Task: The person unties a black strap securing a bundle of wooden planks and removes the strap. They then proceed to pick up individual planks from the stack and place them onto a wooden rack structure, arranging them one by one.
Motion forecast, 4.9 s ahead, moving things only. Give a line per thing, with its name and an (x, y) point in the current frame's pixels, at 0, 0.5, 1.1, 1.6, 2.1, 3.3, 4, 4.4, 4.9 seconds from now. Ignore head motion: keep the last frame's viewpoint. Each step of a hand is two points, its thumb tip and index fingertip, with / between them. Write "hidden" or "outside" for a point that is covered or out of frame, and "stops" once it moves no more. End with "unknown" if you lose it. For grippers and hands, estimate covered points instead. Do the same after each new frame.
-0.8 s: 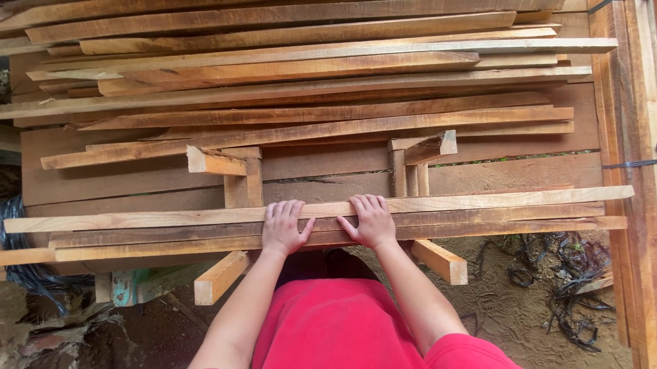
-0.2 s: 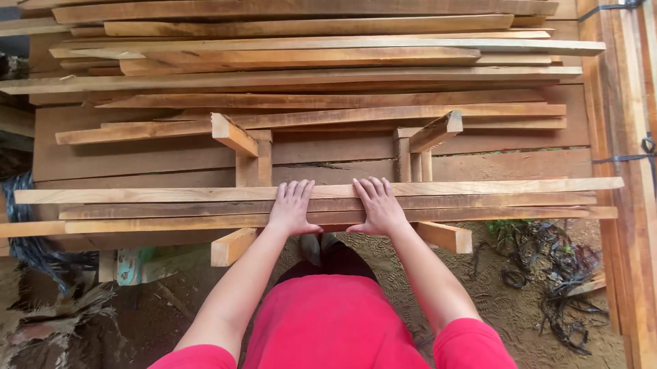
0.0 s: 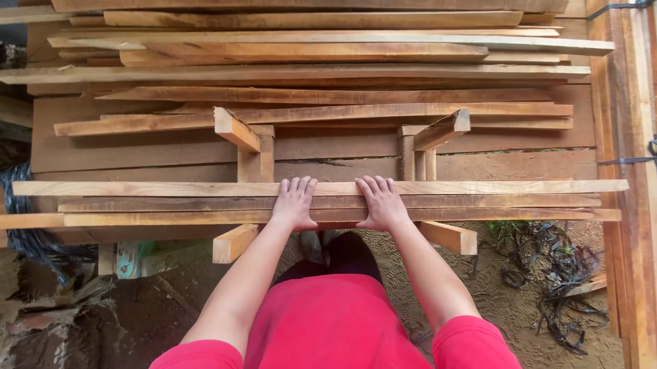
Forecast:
left hand: (313, 228)/(313, 180) (313, 230)/(314, 183) (313, 228)/(314, 179) (314, 230)/(313, 182) (316, 227)/(314, 178) (317, 225)/(315, 179) (330, 178)/(316, 185) (328, 171)/(314, 170) (323, 116)/(315, 100)
right hand: (359, 230)/(359, 179) (357, 230)/(357, 181) (358, 229)/(357, 179) (357, 231)/(356, 182) (359, 227)/(356, 178) (358, 226)/(358, 177) (341, 194)/(356, 186) (341, 171)/(353, 174) (362, 108)/(372, 102)

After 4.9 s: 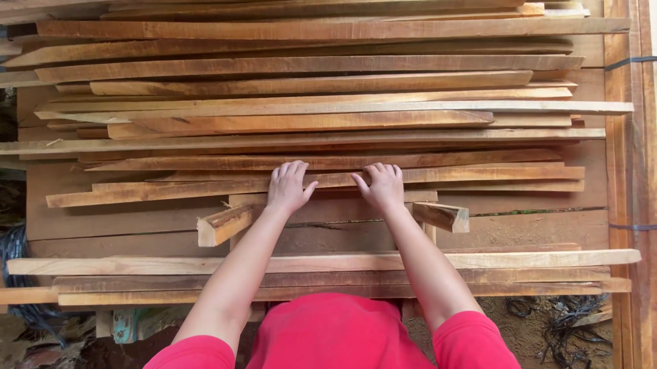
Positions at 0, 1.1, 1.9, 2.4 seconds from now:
long pale wooden plank: (337, 109) (337, 109) (339, 118) (332, 136)
orange plank with pointed end: (318, 122) (321, 128) (319, 153) (319, 153)
left hand: (314, 184)/(306, 164) (293, 152)/(280, 126) (297, 131)/(283, 115) (279, 149)/(271, 124)
right hand: (355, 178)/(366, 169) (357, 154)/(368, 125) (366, 130)/(378, 114) (380, 152)/(387, 127)

